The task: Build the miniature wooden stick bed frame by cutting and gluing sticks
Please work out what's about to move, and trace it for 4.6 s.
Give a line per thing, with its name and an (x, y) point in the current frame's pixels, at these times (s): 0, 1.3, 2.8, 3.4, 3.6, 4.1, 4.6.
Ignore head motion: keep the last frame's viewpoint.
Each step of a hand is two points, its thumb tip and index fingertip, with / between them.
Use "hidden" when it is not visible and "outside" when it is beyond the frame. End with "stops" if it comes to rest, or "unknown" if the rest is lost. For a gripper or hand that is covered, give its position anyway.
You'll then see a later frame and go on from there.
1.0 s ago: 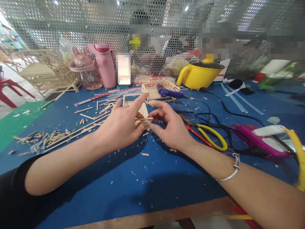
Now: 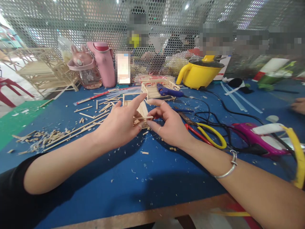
short wooden stick piece: (145, 122) (146, 123) hidden hidden hidden (143, 141) (135, 154)
left hand: (139, 121)/(146, 94) (141, 121)/(149, 96) (64, 90)/(67, 89) (86, 109)/(91, 111) (84, 108)/(89, 112) (99, 119)/(106, 115) (134, 158)/(140, 150)
right hand: (149, 122)/(147, 103) (147, 123)/(147, 105) (176, 99)/(185, 112) (155, 162)/(153, 154) (150, 155)/(147, 147) (144, 144)/(142, 138) (132, 155)/(140, 133)

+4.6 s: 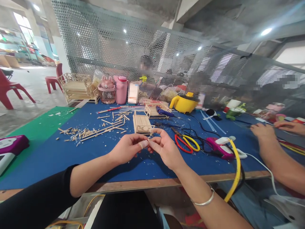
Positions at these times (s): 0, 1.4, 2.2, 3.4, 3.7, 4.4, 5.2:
short wooden stick piece: (148, 142) (147, 141) (148, 141) (157, 115) (154, 124) (155, 128) (156, 126)
left hand: (148, 142)/(149, 142) (146, 139)/(147, 144) (150, 141)/(147, 150) (143, 118)/(149, 108) (150, 123)/(160, 113) (150, 125)/(157, 120) (152, 127)/(157, 122)
right hand: (148, 141)/(150, 132) (150, 144)/(154, 136) (150, 141)/(146, 142) (157, 118)/(158, 113) (155, 125)/(155, 118) (155, 130)/(157, 111) (158, 128)/(157, 116)

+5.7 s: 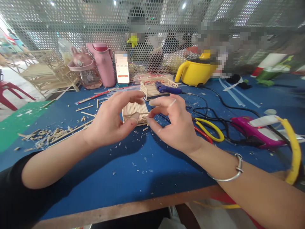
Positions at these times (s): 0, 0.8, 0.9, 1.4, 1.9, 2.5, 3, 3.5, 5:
left hand: (136, 116)/(146, 95) (138, 118)/(149, 94) (139, 117)/(148, 94) (138, 116)/(147, 93) (137, 117)/(147, 91) (138, 116)/(146, 92) (137, 117)/(145, 93) (138, 116)/(145, 92) (139, 133)/(139, 134)
right hand: (153, 117)/(149, 104) (149, 114)/(143, 103) (149, 114)/(143, 102) (149, 118)/(147, 95) (145, 116)/(146, 95) (146, 120)/(144, 96) (144, 116)/(144, 96) (144, 116)/(144, 97) (201, 131)/(195, 121)

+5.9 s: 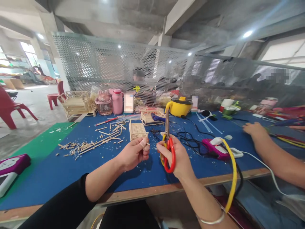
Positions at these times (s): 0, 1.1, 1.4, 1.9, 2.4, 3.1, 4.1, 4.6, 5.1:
scissors with red and yellow handles: (167, 144) (164, 145) (165, 151) (157, 159) (155, 160) (158, 162) (185, 151) stops
short wooden stick piece: (147, 142) (151, 148) (146, 138) (147, 139) (147, 140) (147, 141) (146, 137) stops
left hand: (149, 138)/(147, 146) (153, 145)/(153, 155) (147, 136)/(147, 142) (145, 138)/(146, 143) (145, 141)/(146, 144) (146, 141)/(146, 148) (148, 135)/(146, 144) (146, 133)/(144, 128) (146, 136)/(144, 131)
right hand: (157, 146)/(162, 137) (151, 147)/(157, 134) (157, 145)/(155, 140) (150, 156)/(145, 151) (149, 155)/(145, 154) (151, 157)/(149, 157) (146, 138)/(143, 138) stops

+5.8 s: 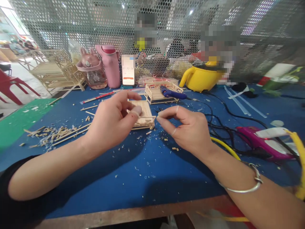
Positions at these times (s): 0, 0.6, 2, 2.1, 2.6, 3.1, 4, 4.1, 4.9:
short wooden stick piece: (156, 117) (186, 114) (160, 123) (158, 123) (148, 121) stops
left hand: (140, 110)/(141, 101) (135, 121)/(150, 101) (159, 142)/(155, 146) (156, 140)/(153, 142) (140, 123)/(154, 99) (143, 120)/(152, 98) (144, 120)/(150, 99) stops
right hand: (160, 118)/(159, 118) (185, 119)/(184, 114) (164, 123)/(162, 123) (162, 124)/(160, 123) (152, 123)/(152, 119) (151, 122)/(150, 117) (149, 124)/(150, 105) (149, 123)/(150, 104) (149, 120)/(151, 103)

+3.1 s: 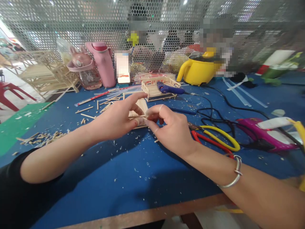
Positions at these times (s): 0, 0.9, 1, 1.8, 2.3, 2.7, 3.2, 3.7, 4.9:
blue hot glue gun: (170, 89) (170, 89) (170, 89) (170, 89) (170, 89) (170, 89) (170, 89) (164, 89) (188, 116)
left hand: (139, 119)/(148, 95) (140, 118)/(146, 96) (140, 118)/(146, 97) (138, 119)/(145, 95) (139, 118)/(144, 95) (140, 119)/(145, 96) (132, 123)/(143, 96) (130, 128)/(124, 102) (125, 117)/(116, 95)
right hand: (148, 120)/(146, 115) (147, 123)/(146, 102) (146, 122)/(146, 102) (146, 118)/(147, 100) (147, 122)/(147, 99) (146, 120)/(148, 99) (187, 93)/(180, 75) (169, 93)/(163, 87) (175, 124)/(176, 99)

